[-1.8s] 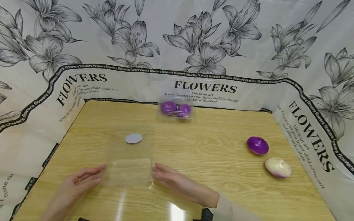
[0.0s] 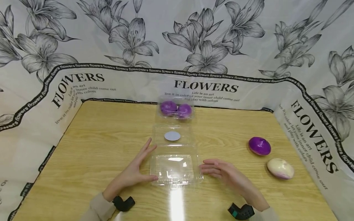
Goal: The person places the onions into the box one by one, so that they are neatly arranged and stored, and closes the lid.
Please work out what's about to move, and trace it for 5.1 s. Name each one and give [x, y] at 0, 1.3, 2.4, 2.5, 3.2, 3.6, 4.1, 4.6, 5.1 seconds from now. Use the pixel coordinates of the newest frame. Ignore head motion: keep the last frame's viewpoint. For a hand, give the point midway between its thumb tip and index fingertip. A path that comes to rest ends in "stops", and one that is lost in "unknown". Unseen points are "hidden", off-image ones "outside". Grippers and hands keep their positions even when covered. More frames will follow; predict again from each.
purple onion: [259, 146] [259, 146] [253, 131] [250, 128] [211, 126] [182, 140] [165, 165] stops
right hand: [215, 161] [266, 135] [255, 129] [252, 125] [212, 125] [184, 140] [170, 162] [170, 163] [175, 160]

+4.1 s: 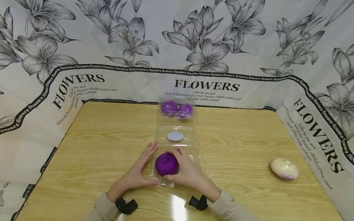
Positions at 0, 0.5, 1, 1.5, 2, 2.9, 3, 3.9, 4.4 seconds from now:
cream-white onion with purple patch: [284, 169] [284, 169] [284, 169] [284, 169] [284, 169] [284, 169] [285, 169] [283, 167] [267, 154]
right hand: [171, 163] [171, 164] [176, 161] [202, 148] [258, 137] [298, 161] [295, 165] [289, 162] [275, 151]

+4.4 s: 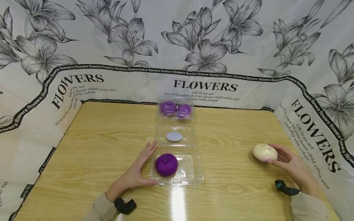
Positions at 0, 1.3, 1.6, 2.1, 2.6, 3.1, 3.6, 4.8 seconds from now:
cream-white onion with purple patch: [265, 153] [213, 137] [202, 142] [192, 156] [188, 166] [187, 168] stops
right hand: [273, 151] [221, 136] [210, 141] [197, 155] [193, 165] [193, 163] [204, 133] [201, 143]

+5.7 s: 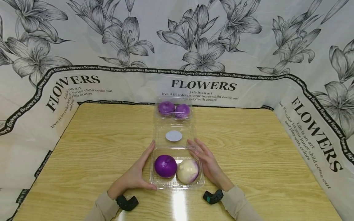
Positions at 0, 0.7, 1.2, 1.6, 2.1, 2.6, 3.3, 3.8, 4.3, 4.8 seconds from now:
clear plastic clamshell box with oval sticker: [176, 156] [176, 156] [176, 157] [176, 157] [176, 156] [176, 161] [176, 160] [174, 153] [174, 149] [174, 146]
purple onion: [165, 166] [165, 166] [165, 166] [165, 166] [165, 166] [165, 166] [165, 159] [164, 151] [164, 148] [164, 144]
cream-white onion with purple patch: [188, 171] [188, 171] [188, 171] [188, 171] [188, 171] [187, 171] [186, 162] [185, 154] [184, 150] [184, 147]
left hand: [161, 166] [161, 166] [161, 167] [161, 167] [159, 165] [158, 164] [161, 164] [159, 155] [155, 152] [159, 157]
right hand: [200, 145] [200, 146] [199, 147] [199, 147] [201, 145] [203, 147] [203, 149] [203, 149] [203, 148] [203, 152]

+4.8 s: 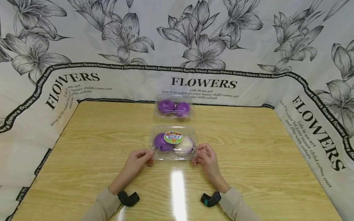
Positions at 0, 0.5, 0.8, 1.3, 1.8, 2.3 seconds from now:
clear plastic clamshell box with oval sticker: [174, 144] [174, 142] [175, 142] [176, 142] [175, 142] [176, 136]
purple onion: [164, 142] [164, 140] [165, 140] [166, 140] [165, 140] [166, 135]
cream-white onion with purple patch: [184, 145] [185, 143] [185, 143] [186, 143] [185, 143] [186, 137]
left hand: [159, 156] [162, 154] [163, 153] [164, 154] [157, 145] [161, 139]
right hand: [203, 150] [200, 156] [201, 156] [203, 156] [206, 146] [203, 139]

